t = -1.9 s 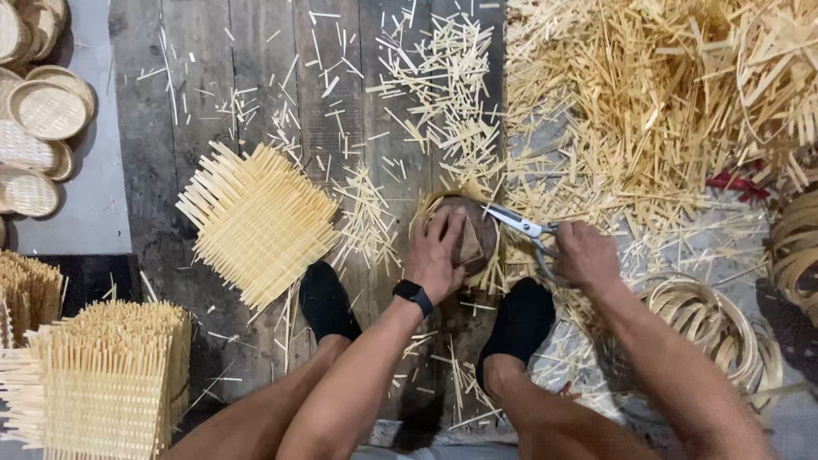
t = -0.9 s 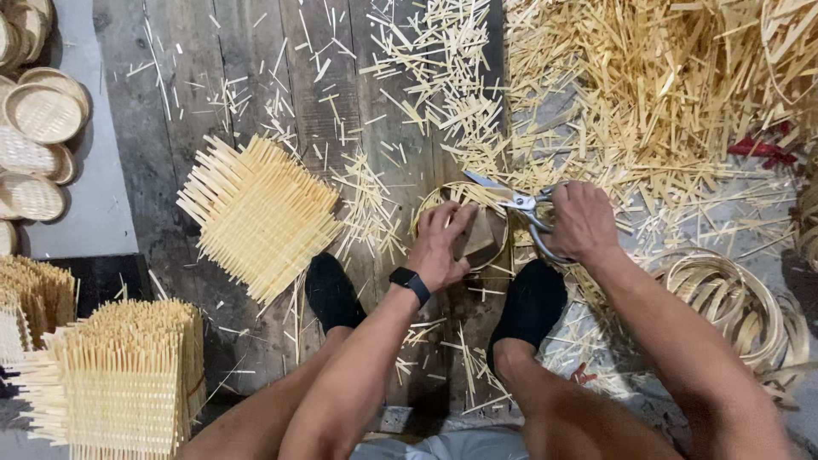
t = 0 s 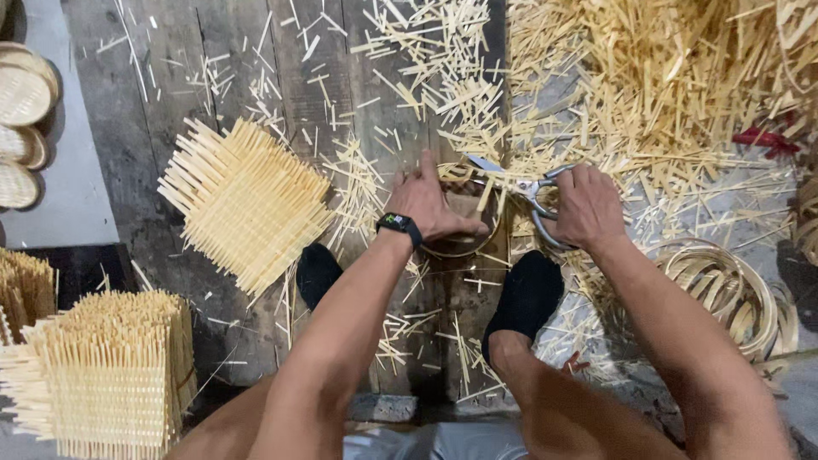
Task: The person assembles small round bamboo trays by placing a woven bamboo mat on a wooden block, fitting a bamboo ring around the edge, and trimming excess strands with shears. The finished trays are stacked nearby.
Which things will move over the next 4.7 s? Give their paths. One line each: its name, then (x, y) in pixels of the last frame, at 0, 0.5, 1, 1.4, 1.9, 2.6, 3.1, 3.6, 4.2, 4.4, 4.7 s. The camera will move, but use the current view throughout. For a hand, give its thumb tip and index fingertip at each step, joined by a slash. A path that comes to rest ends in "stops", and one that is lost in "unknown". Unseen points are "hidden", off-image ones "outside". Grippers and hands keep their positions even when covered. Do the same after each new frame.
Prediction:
metal shears: (529, 189) (528, 190) (519, 194) (519, 191) (520, 195) (607, 167) stops
round wooden mold with block handle: (458, 217) (456, 214) (462, 213) (464, 217) (458, 222) (467, 236) (470, 231) (469, 231) (456, 227) (478, 231) (494, 241)
small round bamboo tray: (455, 213) (451, 212) (458, 211) (458, 215) (454, 220) (466, 231) (471, 230) (468, 231) (453, 227) (459, 216) (441, 229)
left hand: (483, 227)/(421, 148) (477, 239)/(442, 189) (482, 236)/(464, 186) (472, 241)/(455, 183) (458, 250)/(465, 191) (447, 192)/(449, 187) (438, 187)/(435, 181) (426, 222)/(421, 222) (431, 235)/(435, 230) (449, 229)/(446, 215) (409, 207)/(418, 216)
right hand: (536, 213)/(566, 188) (534, 208)/(567, 184) (542, 217)/(562, 203) (538, 212)/(562, 192) (537, 214)/(559, 211) (515, 222)/(519, 214) (510, 228)/(512, 228) (513, 231)/(513, 232) (501, 235)/(503, 234) (480, 248)/(503, 220) (503, 251)/(505, 227)

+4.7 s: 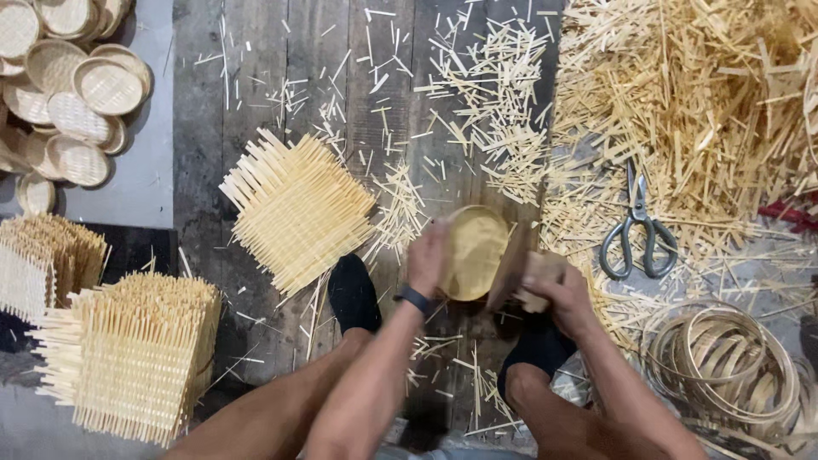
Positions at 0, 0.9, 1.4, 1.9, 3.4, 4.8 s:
round wooden mold with block handle: (524, 271) (489, 265) (466, 246) (467, 242) hidden hidden
woven bamboo mat: (299, 211) (299, 211) (295, 206) (313, 178) (482, 251) (482, 251)
thin bamboo ring: hidden hidden hidden hidden (754, 356) (487, 287)
left hand: (445, 227)/(450, 237) (458, 246)/(450, 236) (329, 255)/(314, 220) (344, 214)/(344, 198) (402, 215)/(377, 193) (399, 210)/(437, 239)
right hand: (532, 282)/(535, 261) (528, 263)/(512, 258) (501, 264)/(494, 267) (543, 252)/(523, 251) (771, 352)/(772, 349) (603, 264)/(571, 254)

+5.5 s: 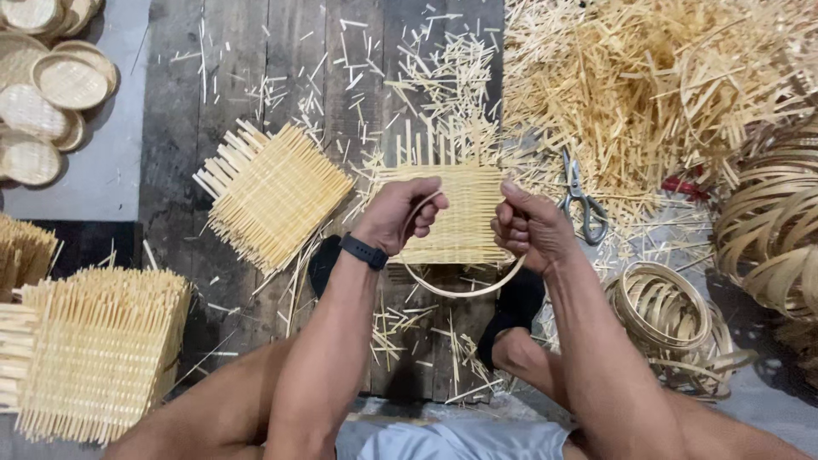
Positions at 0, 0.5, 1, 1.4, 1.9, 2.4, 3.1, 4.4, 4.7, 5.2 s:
thin bamboo ring: (461, 249) (493, 231) hidden hidden hidden hidden hidden hidden hidden hidden
thin bamboo ring: (663, 304) (663, 304) (663, 304) (671, 289) (623, 289) (531, 288) (486, 221) (437, 213) (439, 212) (437, 221)
left hand: (432, 175)/(435, 199) (461, 179)/(481, 204) (397, 175)/(394, 172) (397, 192)/(399, 190) (449, 195)/(447, 183) (463, 188)/(479, 210) (411, 170)/(432, 188) (397, 210)/(392, 199) (400, 213)/(392, 207) (399, 215)/(393, 210)
right hand: (513, 182)/(514, 217) (549, 179)/(537, 212) (545, 201)/(529, 204) (644, 246)/(659, 272) (686, 220)/(686, 208) (485, 221)/(494, 209) (503, 191)/(497, 178) (476, 207)/(482, 203) (479, 210)/(485, 205) (480, 214)/(485, 210)

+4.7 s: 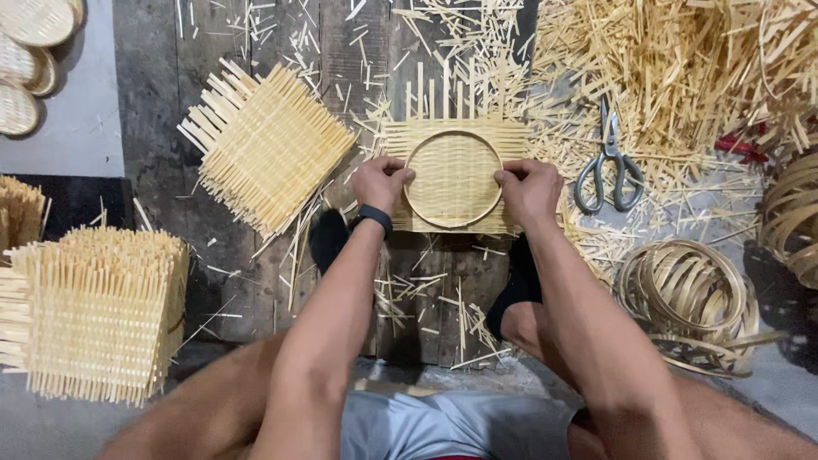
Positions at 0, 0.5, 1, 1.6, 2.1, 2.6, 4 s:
metal shears: (610, 152) (610, 152) (610, 152) (610, 152) (610, 152) (610, 152) (593, 213)
woven bamboo mat: (454, 176) (454, 176) (454, 176) (453, 166) (450, 182) (450, 181) (484, 174)
left hand: (409, 173)/(400, 166) (408, 175)/(401, 169) (409, 173)/(405, 167) (445, 138)/(444, 137) (443, 139)/(437, 145) (435, 135)/(428, 153) (489, 211)/(476, 145)
right hand: (499, 174)/(506, 167) (500, 176)/(506, 171) (487, 187)/(506, 165) (438, 195)/(438, 170) (461, 137)/(455, 140) (455, 124)/(460, 135) (572, 232)/(578, 234)

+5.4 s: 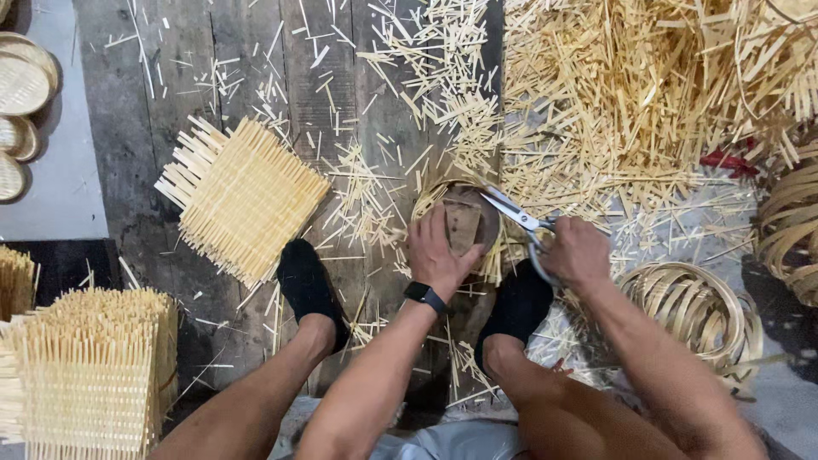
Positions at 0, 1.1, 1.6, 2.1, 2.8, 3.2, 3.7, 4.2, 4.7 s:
metal shears: (529, 225) (530, 218) (523, 217) (517, 218) (523, 219) (521, 217) (521, 216) (532, 219) (581, 182)
round wooden mold with block handle: (463, 224) (461, 230) (476, 235) (471, 235) (470, 236) (466, 230) (468, 237) stops
woven bamboo mat: (454, 218) (452, 224) (469, 227) (464, 228) (466, 233) (462, 229) (463, 233) stops
left hand: (475, 252)/(436, 204) (483, 245)/(426, 207) (491, 254)/(445, 202) (472, 268)/(467, 199) (474, 265)/(476, 207) (488, 251)/(476, 209) (488, 263)/(483, 218) (474, 282)/(492, 239) (459, 221)/(447, 191)
right hand: (544, 242)/(564, 236) (538, 244)/(568, 217) (539, 236)/(564, 221) (543, 238)/(563, 218) (537, 235)/(562, 216) (538, 238)/(562, 218) (545, 230)/(560, 216) (546, 228)/(570, 220) (569, 219)/(594, 202)

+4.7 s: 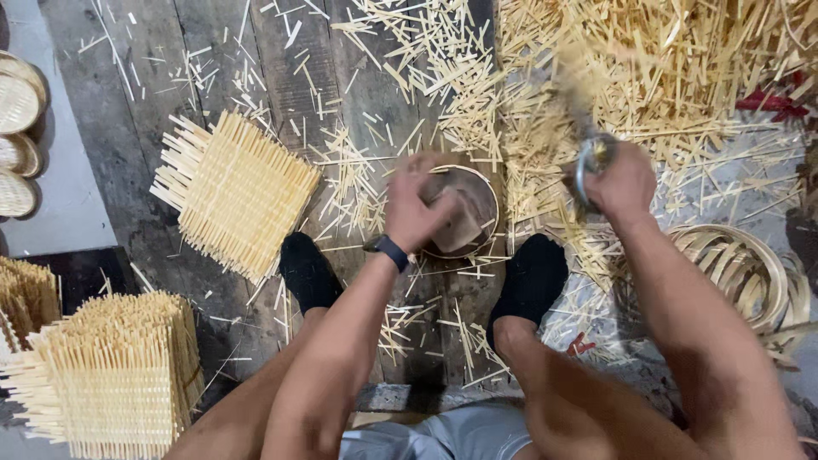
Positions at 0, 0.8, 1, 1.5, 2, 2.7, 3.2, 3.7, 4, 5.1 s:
metal shears: (589, 138) (609, 137) stops
round wooden mold with block handle: (456, 212) (463, 217) (462, 214) (463, 201) (454, 203) (465, 209) (525, 210) (476, 225) (428, 219) (424, 208)
woven bamboo mat: (455, 211) (463, 213) (462, 210) (463, 203) (448, 200) (449, 188) (420, 234) hidden hidden hidden
thin bamboo ring: (455, 211) (463, 213) (462, 210) (463, 203) (448, 200) (449, 188) (420, 234) hidden hidden hidden
woven bamboo mat: (239, 195) (239, 195) (239, 195) (239, 195) (239, 195) (239, 195) (239, 195) (239, 195) (239, 195) (152, 161)
left hand: (449, 196)/(435, 164) (431, 168)/(429, 162) (423, 202)/(414, 200) (428, 219)/(430, 217) (424, 220)/(421, 206) (414, 171)/(426, 172) (379, 222)/(377, 223) (435, 197)/(448, 217) (385, 206)/(373, 188) (150, 194)/(153, 194)
right hand: (573, 182)/(601, 160) (499, 209)/(508, 201) (505, 213)/(505, 212) (499, 222)/(496, 227) (493, 216)/(492, 219) (465, 223)/(482, 200) (550, 220)/(544, 189) (506, 229)/(492, 205) (464, 229)/(460, 226) (487, 221)/(478, 229)

